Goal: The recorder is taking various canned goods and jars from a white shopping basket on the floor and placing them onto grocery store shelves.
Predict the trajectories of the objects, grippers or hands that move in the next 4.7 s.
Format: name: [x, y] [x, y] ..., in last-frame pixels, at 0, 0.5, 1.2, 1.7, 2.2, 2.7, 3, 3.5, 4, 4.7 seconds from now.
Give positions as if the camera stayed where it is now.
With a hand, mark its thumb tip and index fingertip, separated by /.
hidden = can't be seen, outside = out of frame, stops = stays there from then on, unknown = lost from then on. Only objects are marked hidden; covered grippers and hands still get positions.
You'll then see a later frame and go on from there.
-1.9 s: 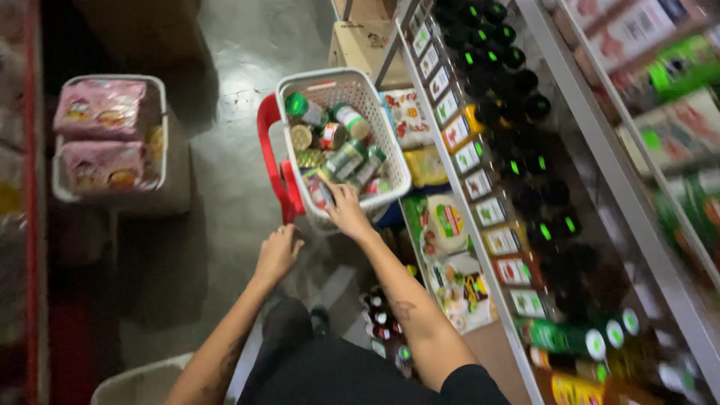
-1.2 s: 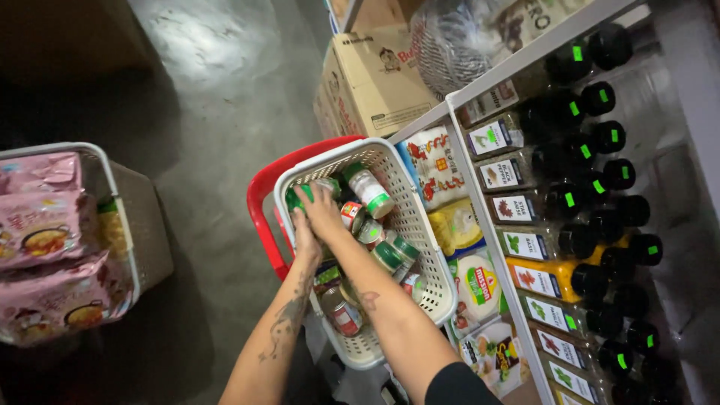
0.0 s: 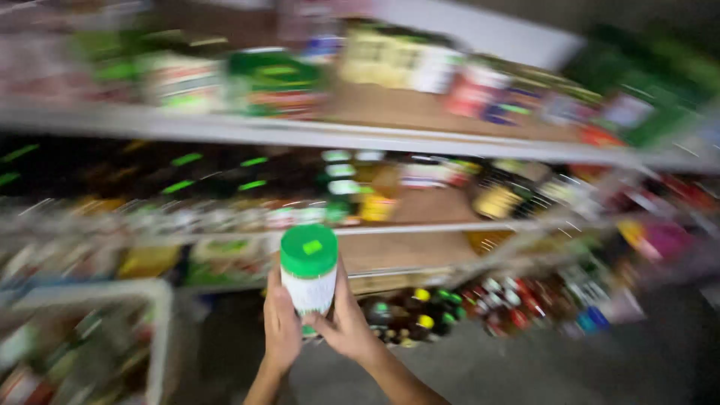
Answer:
white parmesan jar with bright green lid: [309, 276] [648, 305] outside outside [671, 112] [666, 107] [642, 105] [624, 104] [623, 104] hidden
left hand: [276, 289]/[291, 259] [600, 323]/[583, 276] outside outside [698, 141]/[663, 136] [704, 142]/[668, 133] [705, 142]/[670, 136] [706, 142]/[671, 146] [697, 144]/[668, 144] [444, 375]/[442, 390]
right hand: [301, 316]/[337, 251] [558, 326]/[596, 296] outside [719, 145]/outside [670, 121]/[663, 112] [651, 127]/[660, 106] [622, 121]/[608, 126] [593, 129]/[588, 131] [643, 122]/[630, 121] [476, 296]/[473, 290]

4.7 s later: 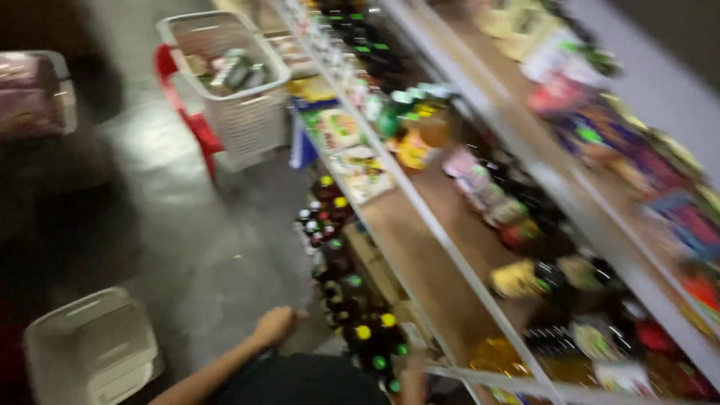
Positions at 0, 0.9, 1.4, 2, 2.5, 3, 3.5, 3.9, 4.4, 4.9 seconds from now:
white parmesan jar with bright green lid: hidden [229, 55] [229, 55] [224, 55] [212, 20] [277, 55] [333, 267] outside outside outside
left hand: [303, 317]/[289, 323] [195, 130]/[186, 131] [192, 65]/[189, 59] [217, 73]/[215, 66] [205, 13]/[219, 27] [250, 40]/[294, 16] [372, 272]/[366, 280] [464, 301]/[469, 339] outside outside
right hand: [407, 353]/[414, 350] [223, 106]/[219, 95] [207, 84]/[207, 82] [226, 71]/[238, 59] [242, 40]/[232, 50] [256, 101]/[288, 97] [358, 279]/[356, 256] outside outside outside

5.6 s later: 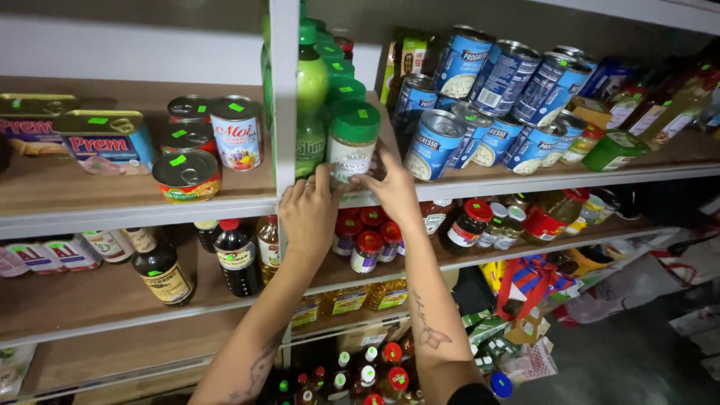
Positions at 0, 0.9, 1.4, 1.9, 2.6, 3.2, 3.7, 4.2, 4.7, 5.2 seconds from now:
left hand: [346, 188]/[328, 170] [342, 182]/[324, 167] [340, 183]/[322, 170] [338, 183]/[317, 171] outside outside outside outside outside outside
right hand: [355, 178]/[371, 135] [358, 183]/[371, 148] [356, 184]/[370, 134] [355, 186]/[365, 148] outside outside outside outside outside outside

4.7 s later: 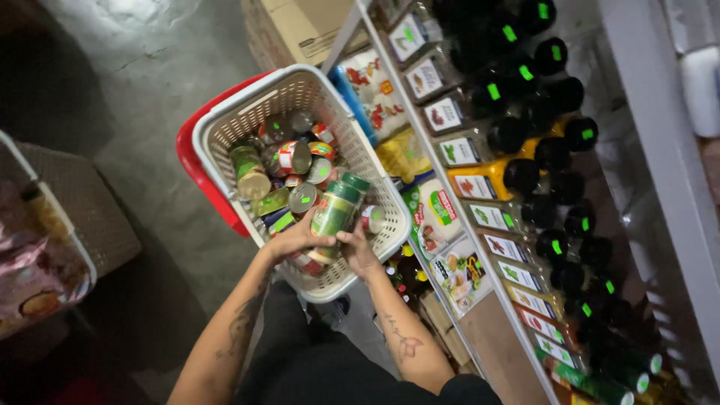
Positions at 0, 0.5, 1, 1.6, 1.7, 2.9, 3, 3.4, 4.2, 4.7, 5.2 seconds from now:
green Marca Pina parmesan jar with dark green lid: [333, 219] [438, 301] outside outside outside outside outside outside outside outside outside
left hand: [333, 241]/[325, 205] [449, 321]/[460, 267] outside outside outside outside outside outside outside outside outside
right hand: [340, 235]/[344, 207] [397, 308]/[450, 274] outside outside outside outside outside outside outside outside outside

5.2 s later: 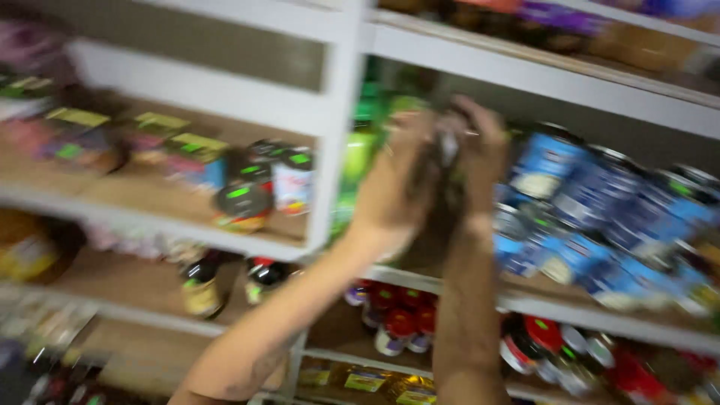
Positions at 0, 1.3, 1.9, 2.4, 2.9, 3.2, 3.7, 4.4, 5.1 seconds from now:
left hand: [433, 168]/[441, 131] outside outside outside outside outside outside outside outside/[348, 348]
right hand: [454, 124]/[460, 103] outside outside outside outside outside outside outside outside

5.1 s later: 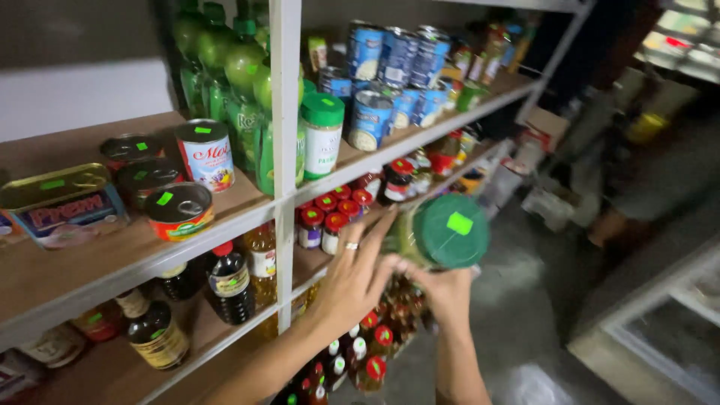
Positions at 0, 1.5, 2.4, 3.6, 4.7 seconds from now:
green Marca Pina parmesan jar with dark green lid: [433, 234] [293, 30] [289, 34] [290, 35] hidden
left hand: [394, 255]/[388, 210] [307, 51]/[281, 39] [317, 65]/[309, 53] [374, 211]/[368, 211] outside
right hand: [395, 262]/[423, 225] [304, 50]/[295, 24] [287, 70]/[283, 41] [373, 138]/[369, 120] outside

